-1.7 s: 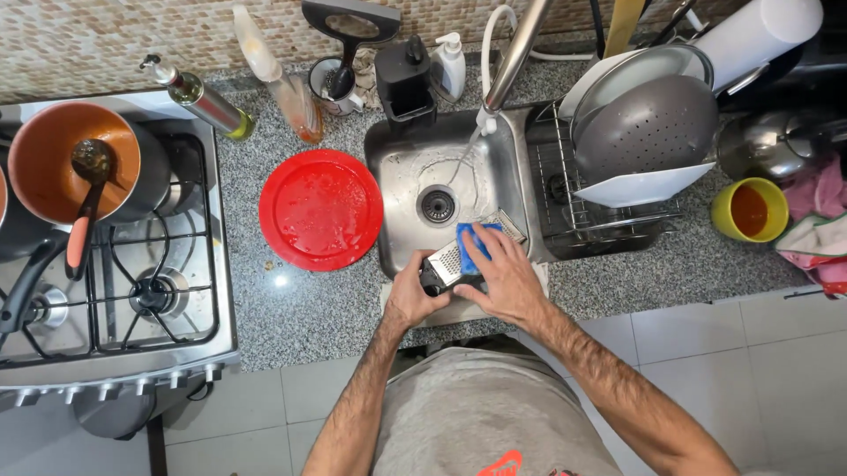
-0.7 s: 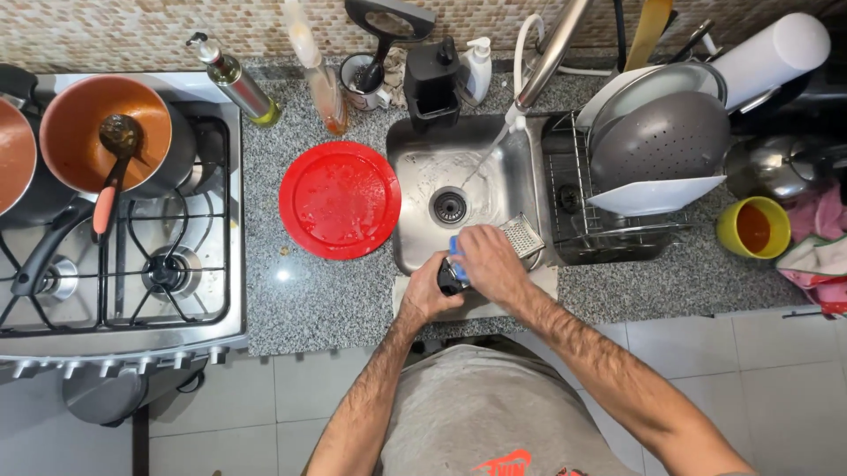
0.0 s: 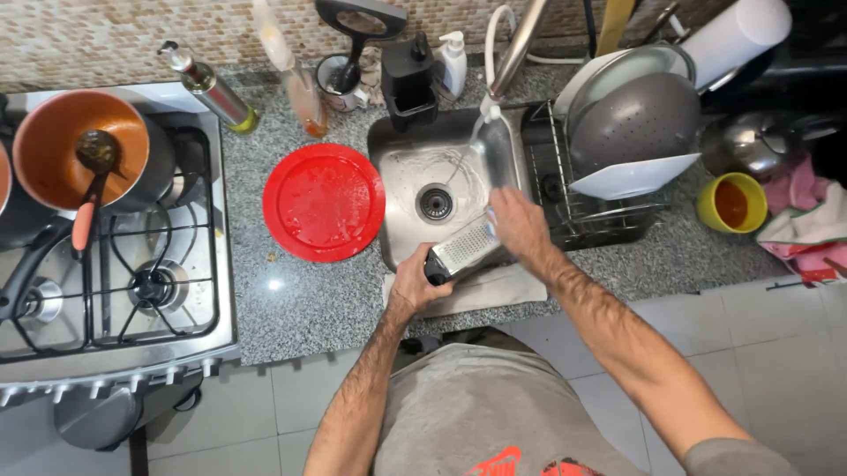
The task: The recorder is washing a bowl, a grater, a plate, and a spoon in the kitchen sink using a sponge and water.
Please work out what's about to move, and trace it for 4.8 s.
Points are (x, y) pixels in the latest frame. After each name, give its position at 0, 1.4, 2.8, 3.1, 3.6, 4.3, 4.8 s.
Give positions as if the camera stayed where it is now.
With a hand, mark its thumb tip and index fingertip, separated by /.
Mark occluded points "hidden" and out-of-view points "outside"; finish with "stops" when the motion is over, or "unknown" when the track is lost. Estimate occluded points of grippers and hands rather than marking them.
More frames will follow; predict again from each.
metal box grater with black handle: (470, 247) (463, 248) (462, 239) (467, 200) (449, 192) (457, 185) (459, 175)
blue sponge: (494, 226) (474, 231) hidden hidden hidden hidden hidden
left hand: (456, 288)/(442, 247) (459, 284)/(442, 246) (415, 259)/(430, 201) (444, 216)/(398, 158) (452, 179)/(400, 164) (453, 170)/(414, 150) (456, 157)/(416, 133)
right hand: (484, 208)/(493, 201) (475, 219)/(473, 205) (488, 261)/(486, 248) (473, 259)/(471, 241) (455, 246)/(447, 232) (478, 243)/(473, 218) (498, 257)/(496, 224)

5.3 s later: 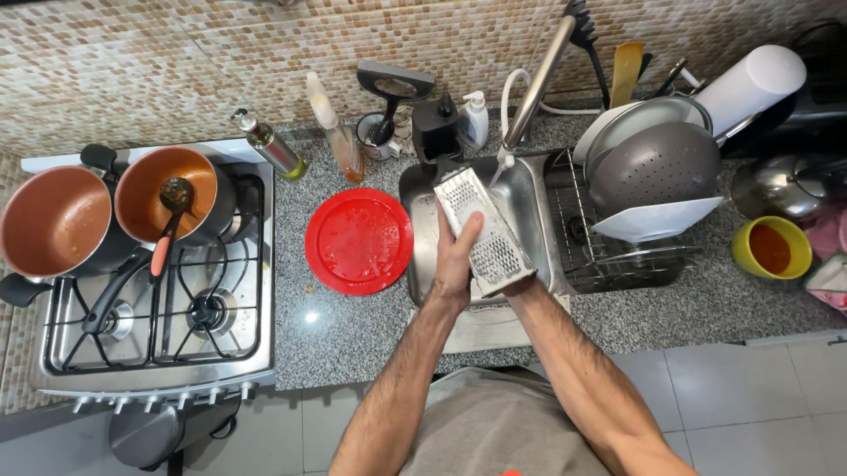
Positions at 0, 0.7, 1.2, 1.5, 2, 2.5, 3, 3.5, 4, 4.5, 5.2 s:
metal box grater with black handle: (480, 229) (446, 212) (429, 204) (374, 193) (439, 221) (485, 225) (482, 221) (477, 195) (471, 190) (481, 197) (457, 204)
blue sponge: hidden (489, 263) (484, 261) (438, 254) (455, 280) stops
left hand: (481, 212)/(438, 194) (444, 192)/(404, 182) (431, 192)/(382, 186) (392, 187)/(317, 170) (454, 219)/(395, 183) (496, 216)/(449, 180) (493, 203)/(482, 168) (492, 158)/(498, 169) (441, 186)/(436, 186) (467, 234)/(444, 187) (445, 235)/(432, 188)
right hand: (474, 267)/(473, 224) (447, 282)/(452, 238) (465, 280)/(460, 247) (428, 272)/(425, 253) (489, 202)/(473, 199) (489, 176)/(478, 185) (491, 186)/(501, 139) (504, 164)/(526, 163) (513, 156)/(515, 168) (535, 159)/(528, 173) (460, 150)/(478, 176)

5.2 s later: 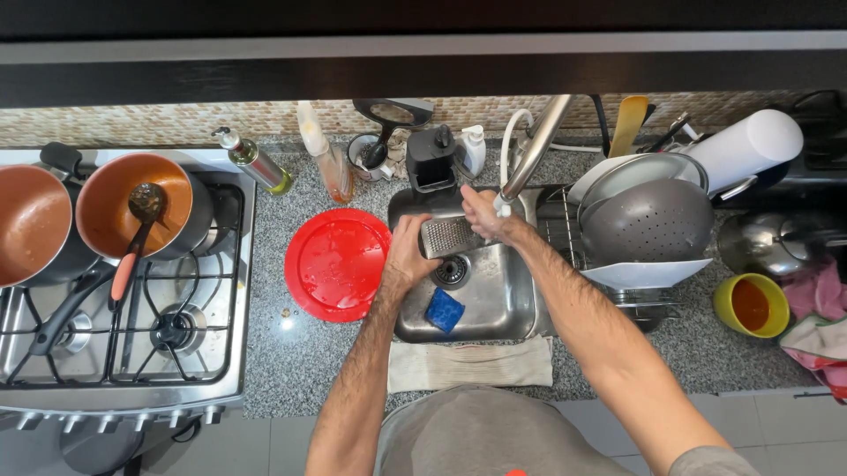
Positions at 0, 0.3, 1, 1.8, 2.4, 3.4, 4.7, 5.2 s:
metal box grater with black handle: (455, 235) (462, 230) (474, 230) (471, 236) (485, 244) (496, 237) (473, 235) (478, 247)
left hand: (440, 266)/(431, 217) (445, 258)/(430, 207) (431, 217)/(430, 220) (430, 245)/(434, 247) (444, 240)/(445, 246) (462, 249)/(461, 227) (429, 208)/(425, 214) (450, 224)/(446, 204)
right hand: (464, 183)/(479, 212) (495, 211)/(498, 200) (520, 202)/(520, 193) (522, 251)/(524, 232) (531, 242)/(538, 247) (542, 236)/(553, 244) (515, 233)/(529, 226) (495, 265)/(515, 242)

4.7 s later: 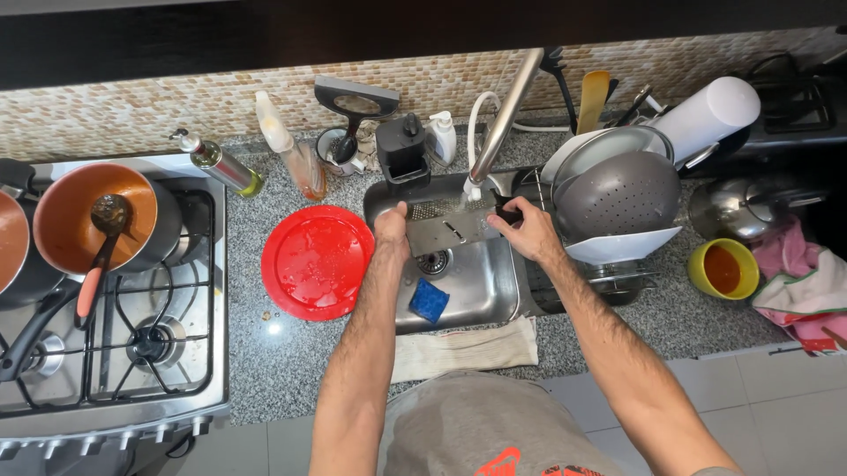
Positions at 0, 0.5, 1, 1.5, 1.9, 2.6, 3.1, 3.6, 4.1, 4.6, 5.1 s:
metal box grater with black handle: (451, 225) (457, 236) (466, 225) (480, 232) (495, 247) (520, 224) (527, 224) (532, 215) stops
blue sponge: (429, 301) (429, 301) (429, 301) (429, 301) (429, 301) (429, 301) (429, 301) (429, 301) (449, 297) (416, 311) (420, 295)
red plastic plate: (318, 262) (318, 262) (318, 262) (318, 262) (318, 262) (318, 262) (318, 262) (318, 262) (318, 262) (322, 264) (347, 260)
left hand: (405, 201)/(402, 206) (427, 216)/(422, 196) (409, 226)/(417, 207) (454, 267)/(442, 237) (473, 275)/(451, 249) (510, 205)/(507, 186) (502, 218)/(498, 190) (527, 238)/(518, 203) (433, 283)/(444, 270) (311, 305)/(305, 294) (325, 286)/(306, 284)
right hand: (491, 221)/(505, 212) (474, 253)/(493, 229) (465, 258)/(493, 217) (478, 250)/(509, 222) (520, 243)/(506, 253) (547, 229)/(529, 242) (525, 247)/(549, 254) (546, 230)/(539, 241) (464, 291)/(470, 279) (419, 323)/(426, 283) (411, 289)/(418, 284)

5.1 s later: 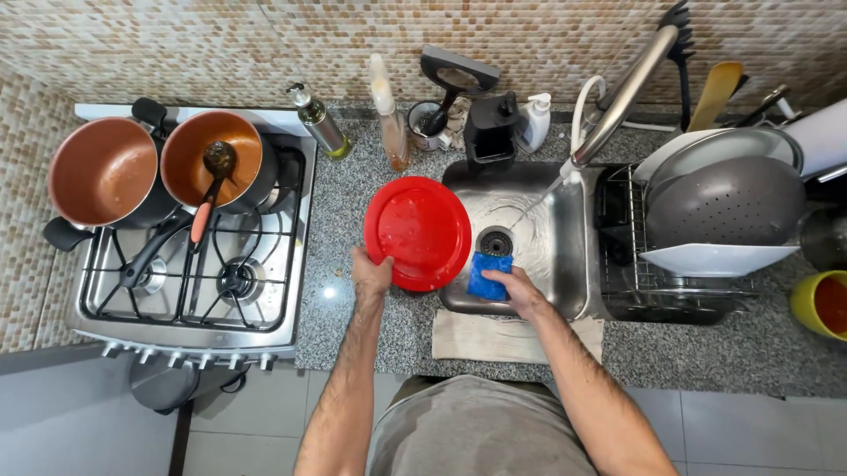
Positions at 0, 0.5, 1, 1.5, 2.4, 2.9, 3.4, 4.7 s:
blue sponge: (490, 276) (545, 269) (481, 303) (489, 311) (486, 305) (479, 293) (474, 267) (507, 292)
red plastic plate: (417, 234) (457, 234) (491, 295) (497, 294) (510, 288) stops
left hand: (393, 256)/(376, 251) (435, 258)/(429, 250) (436, 283)/(440, 273) (447, 281)/(446, 274) (455, 274)/(454, 266) stops
right hand: (478, 270)/(484, 267) (564, 255)/(546, 254) (486, 311)/(475, 289) (485, 323)/(491, 300) (479, 308)/(488, 300) (476, 295)/(483, 284) (471, 265)/(479, 253) (502, 287)/(516, 286)

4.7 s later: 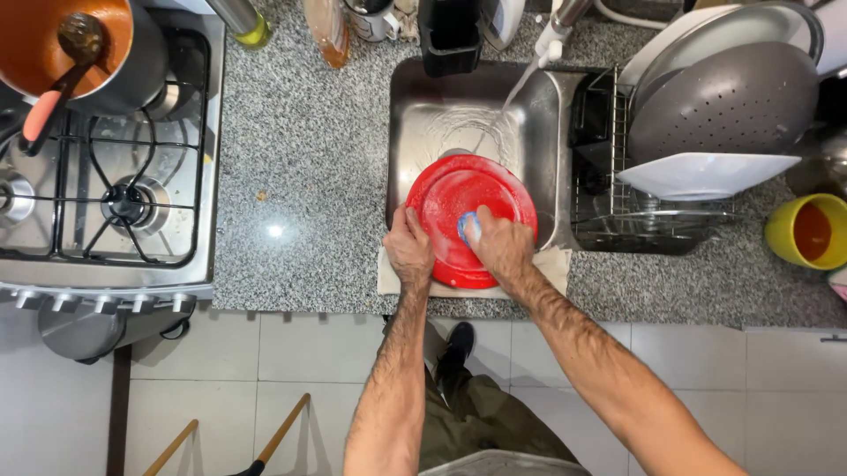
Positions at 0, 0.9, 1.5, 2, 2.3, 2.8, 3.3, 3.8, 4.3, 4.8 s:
blue sponge: (470, 229) (478, 198) (366, 176) stops
red plastic plate: (470, 221) (473, 224) (487, 219) (498, 175) (496, 162) (507, 148) (520, 151) (494, 144) (529, 142) (515, 131)
left hand: (412, 211)/(414, 203) (415, 214)/(420, 209) (421, 202)/(426, 198) (431, 157)/(436, 155) (427, 146)/(437, 140) (439, 118)/(449, 115) (447, 157)/(456, 158) (437, 99)/(447, 100) (446, 97)/(451, 114) (453, 79)/(460, 91)
right hand: (467, 223)/(483, 221) (477, 193)/(490, 185) (457, 146)/(447, 140) (535, 112)/(531, 116) (559, 141)/(556, 141) (567, 149)/(576, 152) (595, 154)/(585, 148) (532, 211)/(553, 180) (572, 160)/(566, 154) (551, 184)/(546, 184)

